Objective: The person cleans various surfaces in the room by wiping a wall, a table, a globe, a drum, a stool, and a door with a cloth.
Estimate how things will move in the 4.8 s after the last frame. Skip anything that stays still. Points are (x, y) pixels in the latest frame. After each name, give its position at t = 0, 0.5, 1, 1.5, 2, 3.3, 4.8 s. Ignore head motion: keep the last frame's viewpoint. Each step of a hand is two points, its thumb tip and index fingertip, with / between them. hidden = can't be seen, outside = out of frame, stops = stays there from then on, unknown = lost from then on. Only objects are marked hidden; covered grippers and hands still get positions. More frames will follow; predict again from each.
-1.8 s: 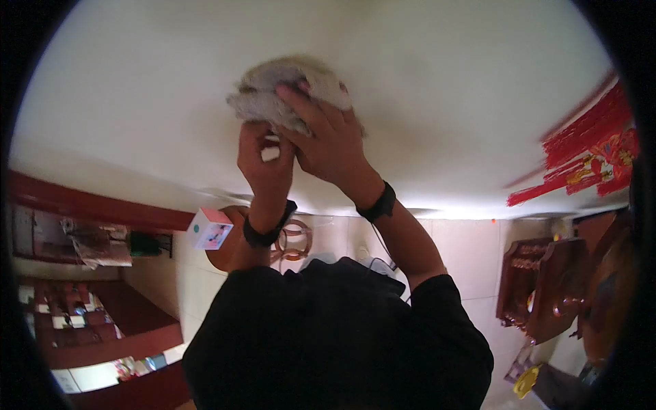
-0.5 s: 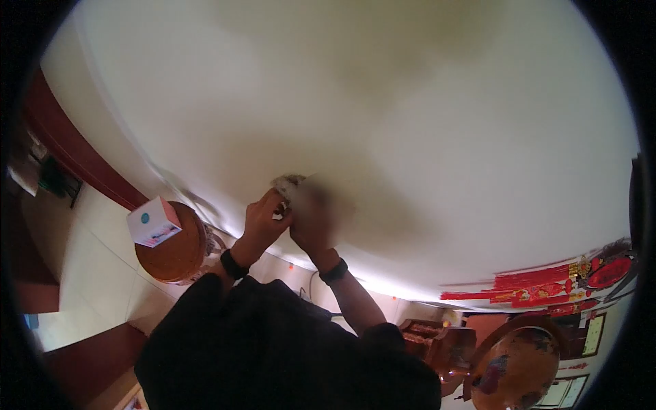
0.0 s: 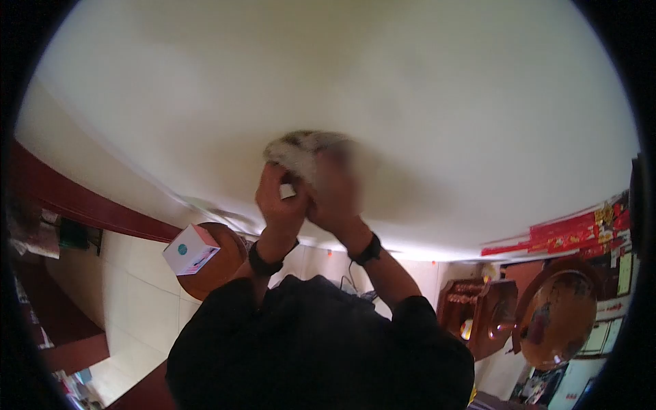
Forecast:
grey cleaning cloth: (301, 152) (344, 198) (343, 124) (332, 190) (371, 275) (393, 328) (356, 326)
left hand: (304, 174)/(292, 168) (338, 214)/(335, 204) (315, 160)/(308, 140) (323, 206)/(317, 198) (365, 287)/(362, 279) (390, 335)/(388, 330) (352, 338)/(357, 322)
right hand: (297, 189)/(293, 169) (337, 216)/(346, 200) (316, 165)/(318, 146) (319, 207)/(325, 191) (368, 291)/(372, 278) (384, 336)/(391, 328) (355, 332)/(359, 317)

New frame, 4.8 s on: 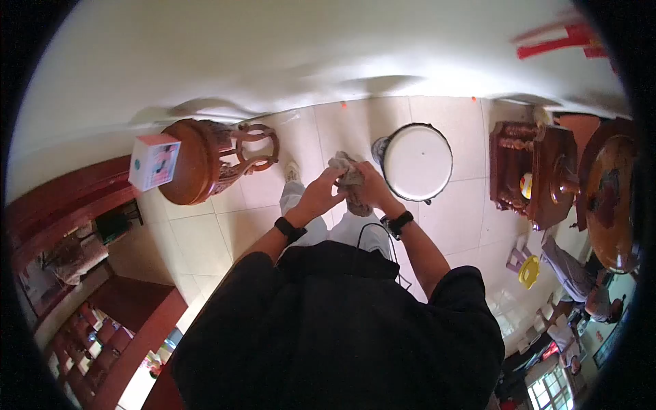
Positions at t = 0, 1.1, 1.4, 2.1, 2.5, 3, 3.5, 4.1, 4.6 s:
grey cleaning cloth: (348, 176) (173, 188) (179, 173) (176, 190) (188, 165) (206, 162) (200, 140) (206, 181) (189, 211)
left hand: (345, 195)/(345, 169) (179, 200)/(165, 185) (184, 181)/(176, 167) (182, 202)/(173, 191) (191, 180)/(183, 165) (221, 188)/(203, 170) (222, 157)/(204, 147) (214, 202)/(206, 187) (191, 228)/(188, 214)
right hand: (351, 186)/(352, 162) (179, 196)/(163, 184) (182, 181)/(171, 166) (181, 201)/(170, 188) (193, 173)/(182, 158) (212, 162)/(201, 158) (204, 141)/(194, 136) (213, 182)/(200, 173) (197, 213)/(188, 202)

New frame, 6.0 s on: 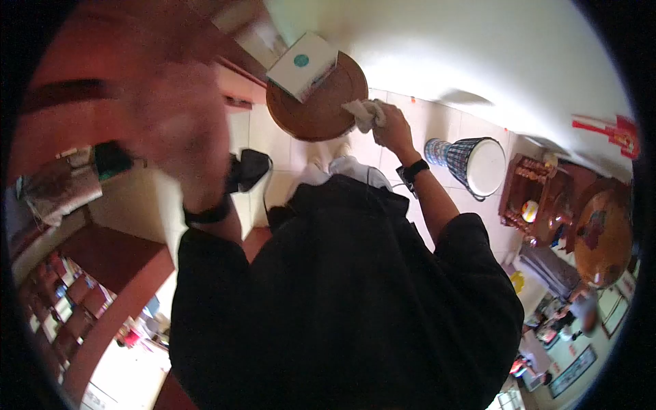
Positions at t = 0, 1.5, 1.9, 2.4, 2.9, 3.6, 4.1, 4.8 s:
grey cleaning cloth: (366, 115) (283, 60) (136, 68) (82, 84) (108, 85) (120, 84) (134, 69) (141, 70)
left hand: (257, 69)/(254, 15) (270, 107)/(265, 52) (137, 91)/(119, 73) (87, 99)/(72, 94) (108, 99)/(96, 89) (124, 94)/(110, 85) (137, 83)/(121, 66) (142, 81)/(126, 63)
right hand: (375, 122)/(374, 103) (292, 76)/(307, 35) (143, 79)/(130, 65) (90, 100)/(75, 92) (114, 104)/(102, 87) (125, 101)/(109, 88) (138, 77)/(130, 61) (148, 81)/(139, 58)

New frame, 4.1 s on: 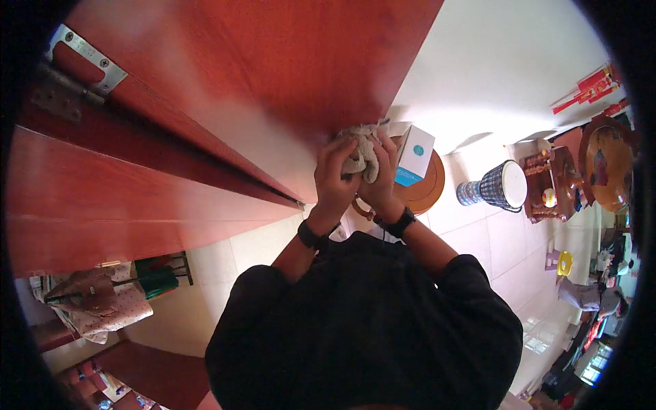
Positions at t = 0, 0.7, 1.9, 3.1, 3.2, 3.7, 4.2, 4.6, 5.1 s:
grey cleaning cloth: (362, 150) (369, 152) (458, 173) (454, 165) (453, 170) (453, 171) (453, 175) (450, 200) (414, 223)
left hand: (356, 167)/(353, 142) (368, 164)/(360, 141) (456, 181)/(455, 167) (463, 174)/(462, 163) (462, 181)/(461, 169) (463, 187)/(460, 174) (459, 195)/(457, 180) (448, 215)/(449, 199) (415, 234)/(411, 220)
right hand: (353, 161)/(369, 139) (360, 167)/(377, 138) (459, 184)/(457, 169) (454, 177)/(453, 165) (453, 184)/(452, 171) (454, 182)/(450, 173) (454, 185)/(450, 176) (449, 206)/(446, 194) (419, 232)/(415, 218)

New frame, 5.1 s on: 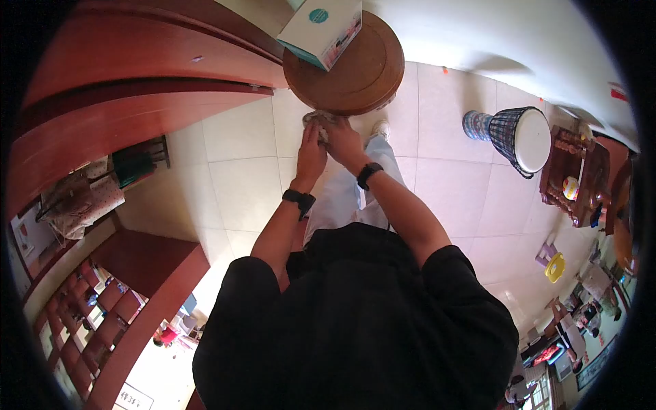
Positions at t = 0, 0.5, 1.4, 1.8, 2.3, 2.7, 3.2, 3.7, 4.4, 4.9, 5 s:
grey cleaning cloth: (320, 125) (356, 147) hidden hidden hidden hidden hidden hidden hidden hidden hidden
left hand: (319, 142)/(316, 120) (355, 156)/(347, 124) unknown
right hand: (324, 140)/(320, 119) (367, 153)/(358, 132) unknown

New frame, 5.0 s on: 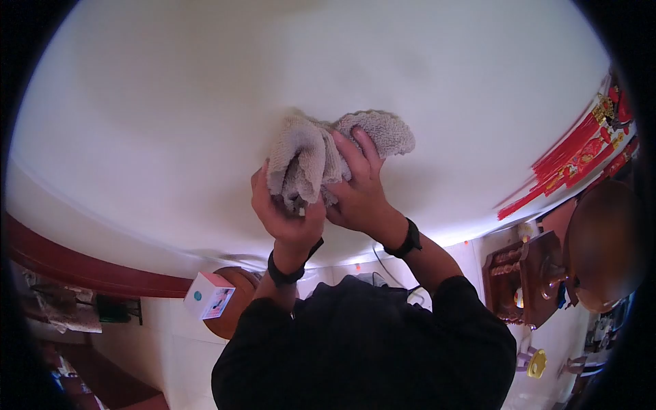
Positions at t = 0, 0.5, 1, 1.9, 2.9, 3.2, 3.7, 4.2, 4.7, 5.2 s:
grey cleaning cloth: (324, 154) (362, 211) (464, 167) (436, 318) (431, 312) (433, 294) (435, 311) (433, 313) (427, 322) (431, 289)
left hand: (317, 189)/(281, 166) (358, 228)/(356, 217) (448, 188)/(460, 173) (432, 325)/(435, 313) (425, 320)/(428, 309) (430, 299)/(433, 289) (433, 314)/(435, 307) (431, 316)/(432, 311) (425, 324)/(426, 319) (427, 294)/(429, 287)
right hand: (314, 192)/(313, 176) (358, 236)/(356, 218) (428, 183)/(456, 160) (426, 331)/(435, 318) (426, 322)/(429, 314) (430, 301)/(432, 295) (429, 318)/(435, 312) (429, 320)/(433, 315) (423, 331)/(429, 322) (427, 298)/(433, 290)

